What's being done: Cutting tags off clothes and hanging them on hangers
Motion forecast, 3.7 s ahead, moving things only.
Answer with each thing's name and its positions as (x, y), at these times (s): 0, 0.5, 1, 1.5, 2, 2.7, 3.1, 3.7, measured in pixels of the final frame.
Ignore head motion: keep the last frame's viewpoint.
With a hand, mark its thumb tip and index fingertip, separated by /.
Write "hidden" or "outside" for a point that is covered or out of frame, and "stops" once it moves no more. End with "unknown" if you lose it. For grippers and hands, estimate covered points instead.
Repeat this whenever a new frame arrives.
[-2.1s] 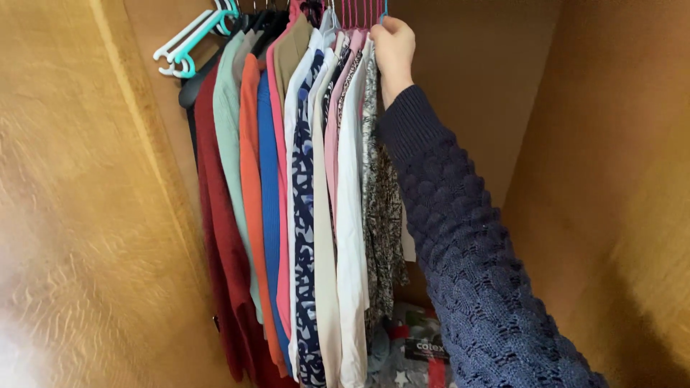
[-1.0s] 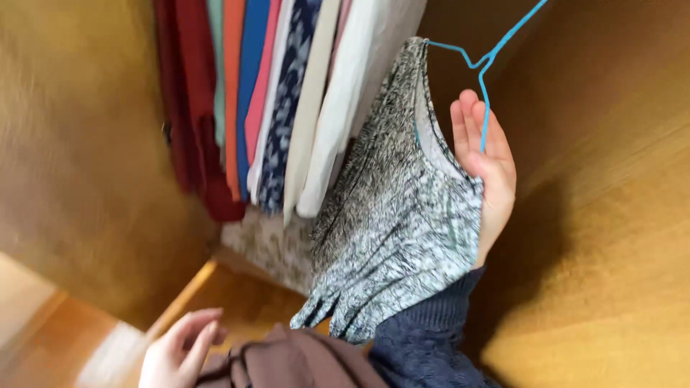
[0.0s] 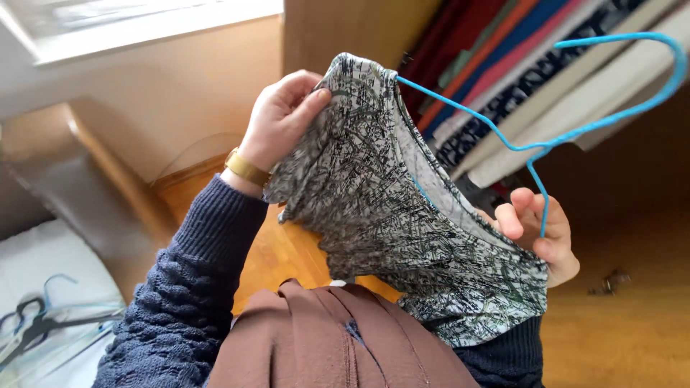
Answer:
black and white patterned top: (388, 205) (340, 158) (341, 153) (338, 165) (325, 168) (309, 156) (299, 160) (297, 197)
blue wire hanger: (534, 149) (454, 110) (420, 104) (368, 106) (339, 95) (331, 82) (312, 105) (301, 142)
left hand: (330, 94)/(330, 97) (274, 46)/(273, 49) (284, 81)/(286, 81) (280, 114)/(258, 127) (250, 102)/(230, 121) (245, 110)/(220, 137) (235, 151)/(217, 178) (245, 180)/(226, 201)
right hand: (540, 248)/(539, 200) (466, 147)/(457, 132) (439, 128)/(432, 111) (406, 119)/(397, 106) (442, 134)/(428, 150) (377, 95)/(404, 114) (371, 110)/(378, 108) (360, 152)/(361, 152)

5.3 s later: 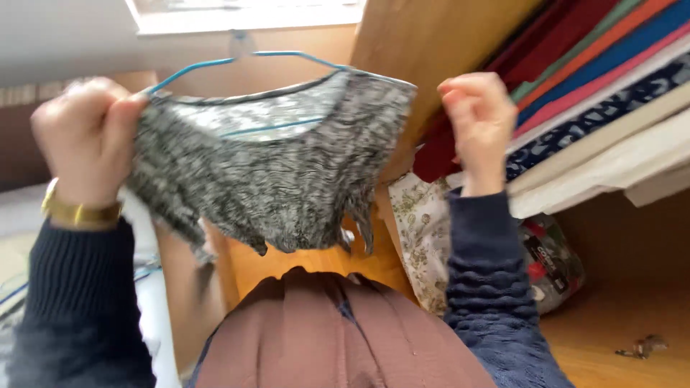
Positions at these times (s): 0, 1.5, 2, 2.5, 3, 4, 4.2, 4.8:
black and white patterned top: (275, 172) (492, 178) (482, 274) outside outside hidden hidden hidden
blue wire hanger: (243, 56) hidden hidden outside outside hidden hidden hidden
left hand: (138, 90)/(126, 125) (303, 208)/(318, 229) (259, 338)/(267, 323) outside outside outside outside unknown

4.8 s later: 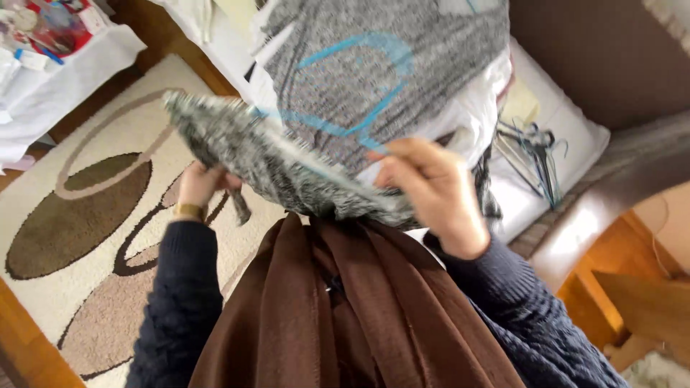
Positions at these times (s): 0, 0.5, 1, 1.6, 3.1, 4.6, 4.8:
black and white patterned top: (286, 172) outside (382, 15) (396, 4) (382, 66) (357, 93) (363, 87)
blue wire hanger: (354, 129) outside outside outside hidden hidden hidden
left hand: (224, 167)/(224, 162) outside outside outside (324, 19)/(316, 20) (253, 76)/(247, 69) (257, 73)/(252, 70)
right hand: (384, 162)/(371, 159) outside outside outside (434, 123)/(425, 129) (368, 189)/(372, 191) (371, 175)/(375, 184)

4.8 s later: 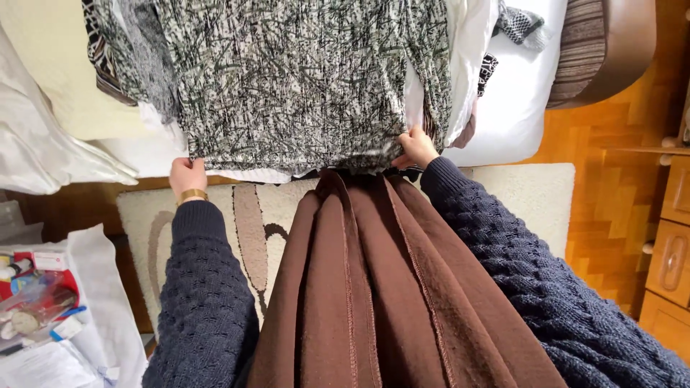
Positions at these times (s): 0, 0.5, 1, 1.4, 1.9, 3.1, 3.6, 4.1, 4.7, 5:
black and white patterned top: (296, 65) (295, 74) (295, 87) (298, 76) (296, 77) (309, 64) (299, 72) (292, 76) (291, 86) (292, 87)
left hand: (203, 163)/(196, 165) (192, 151)/(181, 155) (200, 157)/(188, 154) (186, 126)/(181, 123) (296, 125)/(290, 121) (272, 72)/(273, 67) (301, 137)/(292, 143) (275, 137)/(274, 143) (272, 141)/(271, 146) (274, 144)/(269, 157)
right hand: (397, 136)/(404, 136) (408, 144)/(410, 136) (406, 131)/(413, 123) (431, 106)/(438, 100) (345, 115)/(347, 108) (358, 71)/(365, 72) (365, 86)/(356, 86) (325, 126)/(324, 120) (302, 124)/(307, 130) (303, 123)/(313, 131)

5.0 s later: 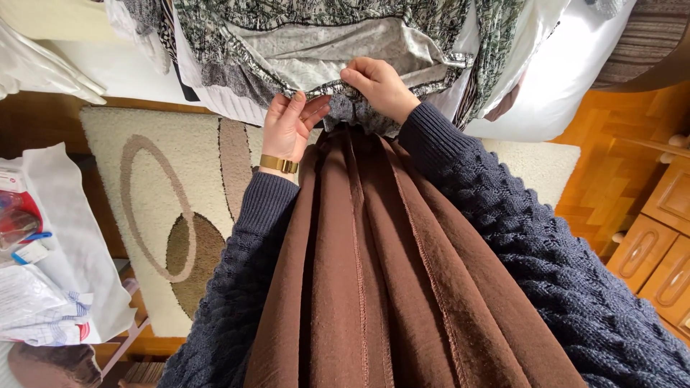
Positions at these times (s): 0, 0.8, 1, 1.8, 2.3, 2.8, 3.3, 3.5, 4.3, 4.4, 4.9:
black and white patterned top: (334, 19) (320, 8) (322, 8) (327, 10) (324, 9) outside outside outside outside outside outside
left hand: (300, 95)/(291, 110) (303, 97)/(300, 107) (300, 96)/(301, 104) (296, 95)/(295, 104) (305, 100)/(299, 107) (299, 126)/(293, 129) (226, 53)/(193, 50) (219, 59)/(211, 63) (239, 55)/(208, 34) (239, 59)/(218, 42) (207, 101)/(202, 98)
right hand: (340, 72)/(350, 84) (354, 80)/(358, 91) (355, 81)/(357, 88) (345, 105)/(351, 91) (344, 109)/(350, 94) (365, 128)/(366, 115) (422, 94)/(423, 86) (443, 79)/(457, 73) (439, 82)/(461, 49) (440, 82)/(455, 54) (434, 126)/(439, 120)

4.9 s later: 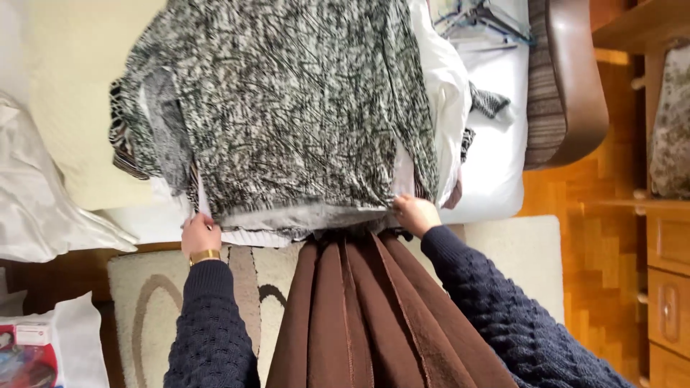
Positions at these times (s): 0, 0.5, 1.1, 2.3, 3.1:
black and white patterned top: (291, 108) (289, 95) (285, 97) (274, 81) (288, 97)
left hand: (216, 227)/(212, 225) (243, 196)/(240, 190) (292, 206)/(294, 200) (289, 196)/(293, 192) (293, 205)/(297, 195)
right hand: (395, 214)/(398, 209) (382, 194)/(384, 191) (362, 119)/(363, 109) outside (408, 89)/(410, 81)

